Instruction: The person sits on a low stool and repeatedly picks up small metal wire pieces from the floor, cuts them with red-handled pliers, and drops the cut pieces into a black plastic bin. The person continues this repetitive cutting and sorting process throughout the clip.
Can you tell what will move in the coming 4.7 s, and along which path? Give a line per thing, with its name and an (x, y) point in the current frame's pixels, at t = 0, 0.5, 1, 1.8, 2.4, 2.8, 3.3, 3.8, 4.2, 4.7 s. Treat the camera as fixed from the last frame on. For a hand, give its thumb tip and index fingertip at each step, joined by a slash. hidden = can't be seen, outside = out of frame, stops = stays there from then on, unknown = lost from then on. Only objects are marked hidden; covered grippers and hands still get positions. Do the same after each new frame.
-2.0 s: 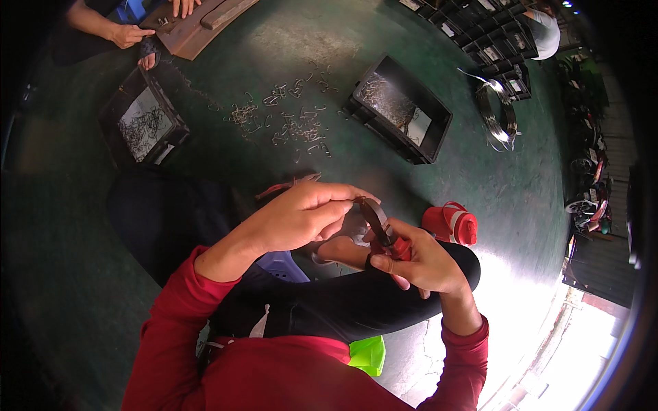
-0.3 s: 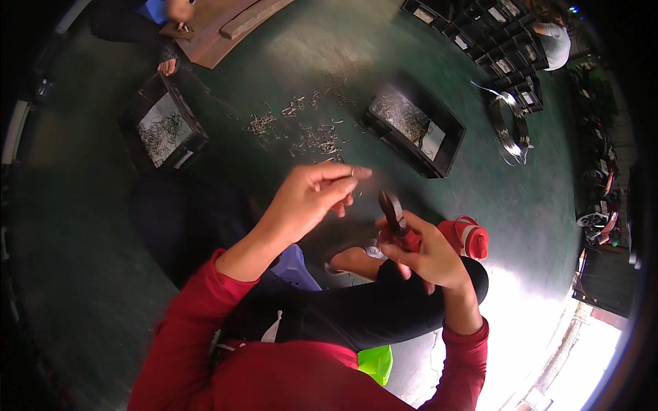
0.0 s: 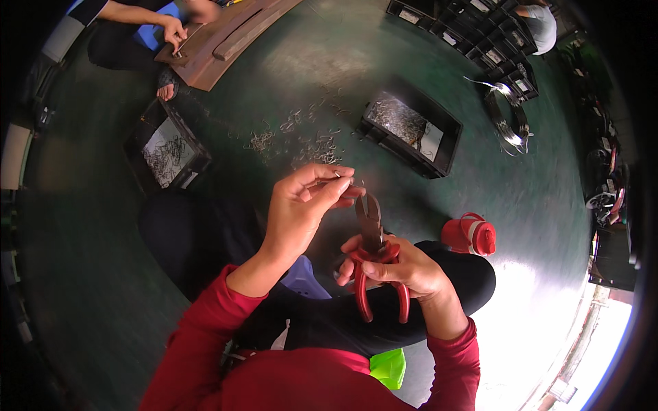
red-handled cutting pliers: (375, 250) (380, 248) (386, 248) (397, 249) (395, 241) (394, 239) (414, 236) (414, 225) (411, 224) (400, 224)
small bent wire piece: (347, 180) (357, 190) (364, 194) (361, 210) (365, 212) (365, 210) hidden hidden hidden hidden
small bent wire piece: hidden hidden hidden hidden hidden hidden hidden hidden (348, 124) (364, 137)
left hand: (342, 182)/(349, 174) (344, 192)/(354, 184) (350, 199)/(360, 191) (352, 200)/(367, 191) (356, 216)/(376, 203) (357, 213)/(376, 201) (402, 118)/(390, 111) (332, 134)/(329, 131) (347, 125)/(345, 125) (367, 133)/(371, 127)
right hand: (363, 267)/(346, 249) (368, 263)/(349, 251) (373, 263)/(358, 251) (378, 265)/(378, 253) (375, 250)/(379, 239) (375, 245)/(376, 230) (403, 246)/(410, 227) (408, 234)/(412, 212) (403, 231)/(409, 214) (384, 236)/(388, 220)

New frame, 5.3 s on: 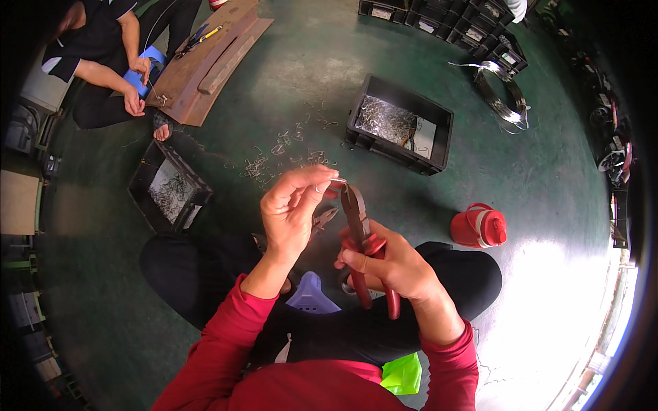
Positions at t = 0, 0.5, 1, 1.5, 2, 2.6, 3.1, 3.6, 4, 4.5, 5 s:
red-handled cutting pliers: (364, 244) (373, 239) (376, 241) (376, 244) (376, 239) (378, 258) (383, 259) (383, 257) (387, 255) (348, 270) (364, 259)
small bent wire piece: (338, 182) (332, 194) (330, 210) (330, 210) (329, 210) (338, 229) (345, 232) (350, 235) (354, 235) (305, 193) (323, 210)
left hand: (322, 184)/(327, 174) (317, 200)/(330, 186) (323, 206)/(314, 243) (322, 203)/(311, 249) (320, 204)/(308, 249) (328, 231)/(345, 230) (335, 239)/(351, 242) (335, 243)/(351, 246) (334, 243)/(347, 248) (301, 197)/(324, 194) (289, 189)/(314, 175)
right hand: (345, 256)/(345, 240) (358, 256)/(367, 243) (364, 260)/(371, 246) (370, 264)/(378, 242) (379, 258)/(384, 227) (368, 279)/(369, 262) (367, 276)/(369, 259) (367, 269)/(365, 256) (374, 258)/(374, 246) (333, 288)/(325, 271) (344, 276)/(349, 258)

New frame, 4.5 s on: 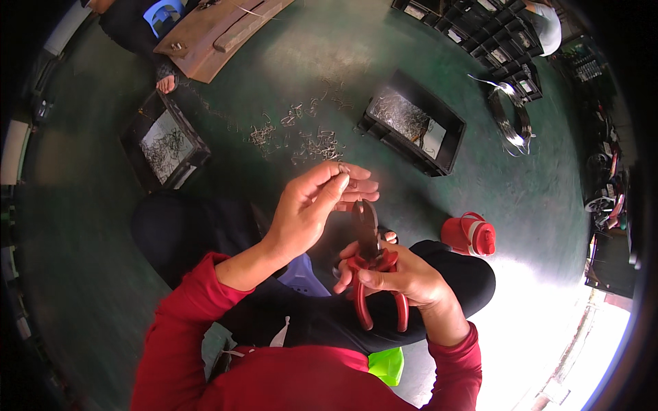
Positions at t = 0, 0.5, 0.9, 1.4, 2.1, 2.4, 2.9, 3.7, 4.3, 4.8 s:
red-handled cutting pliers: (372, 257) (386, 248) (394, 239) (396, 236) (400, 227) (426, 222) (460, 217) (443, 222) (429, 213) (414, 229)
small bent wire piece: (344, 172) (352, 192) (362, 197) (362, 204) (360, 187) (358, 162) hidden hidden hidden hidden
small bent wire piece: hidden hidden hidden hidden hidden hidden hidden (352, 138) (401, 149) (391, 177)
left hand: (342, 175)/(363, 176) (333, 163)/(355, 155) (351, 202)/(369, 200) (353, 209)/(374, 207) (352, 203)/(367, 179) (358, 175)/(362, 175) (383, 129)/(379, 125) (352, 138)/(349, 134) (390, 144)/(390, 146) (379, 176)/(377, 180)
right hand: (358, 274)/(344, 255) (366, 263)/(370, 245) (381, 252)/(389, 235) (398, 243)/(397, 229) (387, 249)/(394, 226) (411, 236)/(416, 219) (445, 227)/(452, 214) (432, 228)/(439, 212) (416, 225)/(423, 209) (396, 245)/(402, 222)

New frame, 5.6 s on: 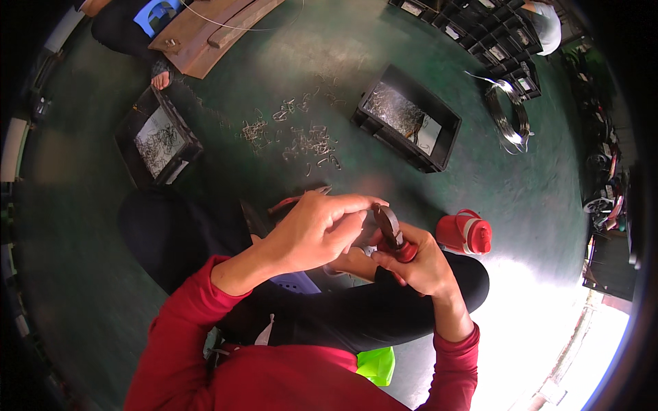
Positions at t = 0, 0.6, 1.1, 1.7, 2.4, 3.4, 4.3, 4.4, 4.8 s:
red-handled cutting pliers: (395, 240) (395, 238) (396, 232) (374, 250) (387, 236) (394, 229) (403, 213) (409, 215) (422, 223)
small bent wire piece: (372, 209) (372, 210) (356, 176) (358, 185) (364, 182) (361, 196) (348, 167) (348, 166) hidden
left hand: (358, 213)/(380, 205) (356, 216)/(377, 203) (351, 180)/(367, 176) (345, 173)/(368, 155) (350, 186)/(355, 177) (350, 197)/(370, 195) (343, 181)/(352, 169) (343, 176)/(351, 169) (403, 101)/(395, 91)
right hand: (372, 258)/(378, 248) (375, 243)/(378, 234) (373, 249)/(374, 226) (352, 263)/(349, 245) (367, 252)/(371, 232) (390, 236)/(394, 222) (390, 230)/(400, 206) (397, 230)/(407, 206) (418, 235)/(427, 215)

